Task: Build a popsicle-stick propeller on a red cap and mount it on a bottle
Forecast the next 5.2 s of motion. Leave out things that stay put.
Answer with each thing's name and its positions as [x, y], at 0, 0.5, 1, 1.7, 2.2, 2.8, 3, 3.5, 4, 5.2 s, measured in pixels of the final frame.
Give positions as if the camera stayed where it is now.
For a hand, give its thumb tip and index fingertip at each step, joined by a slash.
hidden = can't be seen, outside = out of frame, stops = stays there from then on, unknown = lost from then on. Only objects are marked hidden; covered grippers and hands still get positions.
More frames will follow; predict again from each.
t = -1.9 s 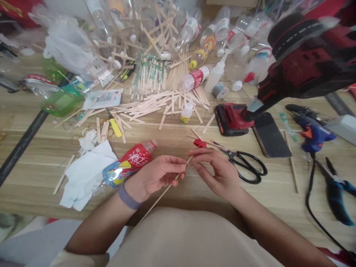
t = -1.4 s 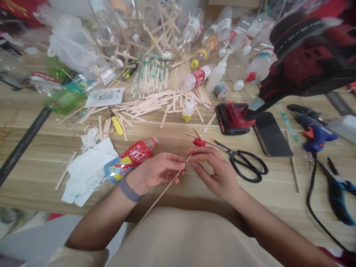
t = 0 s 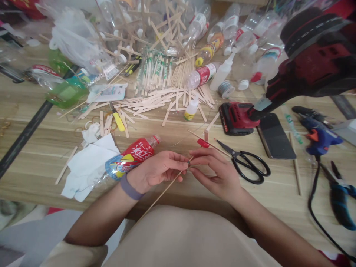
skewer with red cap and stick propeller: [203, 143] [204, 144] [204, 145] [208, 146] [211, 146] [211, 146] [209, 145] [209, 145] [207, 144] [204, 144]
left hand: [196, 168]/[191, 166] [197, 169]/[192, 168] [192, 167]/[190, 166] [193, 168]/[190, 166] [191, 157]/[190, 169] [191, 167]/[193, 171] [191, 167]/[192, 170] [193, 166]/[192, 168] [191, 164]/[192, 170] [191, 161]/[190, 164]
right hand: [193, 166]/[190, 166] [194, 165]/[192, 168] [192, 165]/[189, 168] [195, 165]/[190, 167] [197, 166]/[192, 167] [197, 167]/[193, 167] [197, 165]/[194, 167] [199, 162]/[194, 163] stops

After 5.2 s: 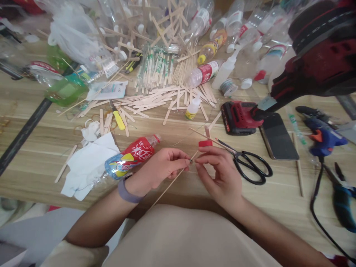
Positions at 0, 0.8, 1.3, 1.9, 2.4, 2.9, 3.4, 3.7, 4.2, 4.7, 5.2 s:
skewer with red cap and stick propeller: [205, 144] [202, 142] [202, 146] [199, 148] [200, 148] [198, 147] [199, 149] [202, 148] [202, 146] [200, 147] [200, 148]
right hand: [199, 163]/[197, 164] [192, 158]/[189, 155] [191, 161]/[192, 161] [190, 159]/[192, 162] [192, 159]/[193, 162] [191, 161]/[191, 162] [192, 162]/[193, 166] [194, 164]/[194, 169] [197, 161]/[198, 165] [191, 159]/[192, 164] [191, 159]/[193, 164]

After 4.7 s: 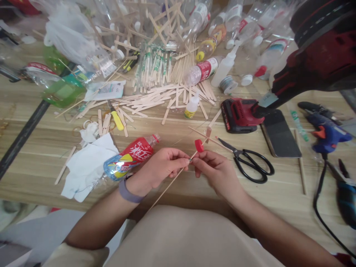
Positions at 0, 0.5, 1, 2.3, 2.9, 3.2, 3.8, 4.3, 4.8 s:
skewer with red cap and stick propeller: [199, 146] [199, 147] [199, 146] [183, 144] [181, 144] [194, 131] [194, 133] [197, 135] [199, 136]
white glue bottle with yellow label: [192, 107] [192, 107] [192, 107] [193, 104] [268, 125] [219, 150] [216, 153] [229, 144] [236, 143]
left hand: [191, 161]/[191, 164] [191, 161]/[190, 164] [191, 161]/[191, 165] [185, 150]/[179, 153] [183, 149]/[177, 154] [187, 151]/[182, 155] [186, 150]/[182, 154] [188, 153]/[184, 157] [189, 155]/[185, 158]
right hand: [191, 158]/[191, 163] [190, 158]/[193, 163] [190, 158]/[193, 164] [189, 116]/[191, 109] [231, 136]/[231, 125] [205, 156]/[204, 145] [210, 158]/[212, 149] [223, 157]/[228, 141] [233, 161]/[244, 144]

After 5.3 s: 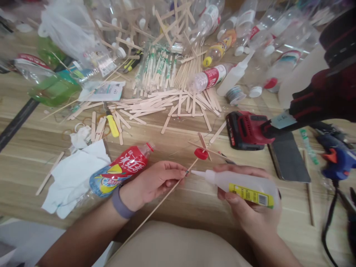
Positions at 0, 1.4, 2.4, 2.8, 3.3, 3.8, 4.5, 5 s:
skewer with red cap and stick propeller: [201, 154] [203, 158] [206, 162] [206, 162] [206, 163] [207, 165] stops
white glue bottle with yellow label: hidden [237, 195] [239, 206] [239, 207] [238, 210] [240, 208] stops
left hand: [190, 175]/[186, 175] [190, 177]/[188, 178] [192, 181]/[189, 182] [192, 182]/[189, 182] [192, 181]/[189, 182] [192, 183]/[190, 184] stops

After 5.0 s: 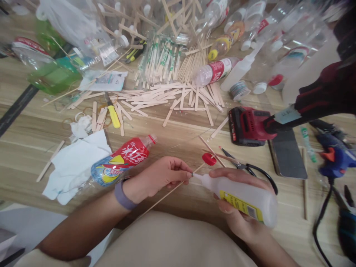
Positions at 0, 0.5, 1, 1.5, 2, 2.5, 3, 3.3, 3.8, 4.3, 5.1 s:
skewer with red cap and stick propeller: [209, 159] [207, 161] [208, 162] [204, 164] [204, 164] [204, 165] [204, 165] [204, 165] [203, 165] [203, 163] [202, 159]
right hand: [218, 204]/[227, 180] [217, 203]/[226, 179] [217, 204]/[226, 180] [210, 203]/[222, 179] [210, 203]/[222, 178] [210, 203]/[220, 177] [210, 203]/[220, 177] [211, 203]/[219, 176] [211, 201]/[220, 177] [212, 200]/[221, 176] [222, 204]/[229, 178]

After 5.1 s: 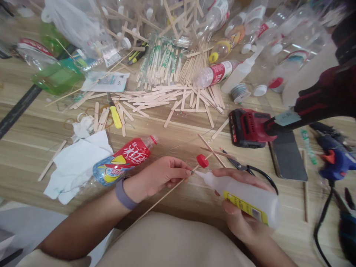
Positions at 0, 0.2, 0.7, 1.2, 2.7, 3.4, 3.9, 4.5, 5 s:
white glue bottle with yellow label: [244, 198] [241, 198] [241, 198] [240, 197] [236, 196] [236, 203] stops
right hand: [223, 205]/[230, 179] [221, 205]/[229, 178] [220, 204]/[228, 178] [220, 204]/[227, 176] [216, 201]/[222, 176] [218, 208]/[222, 182] [215, 208]/[221, 183] stops

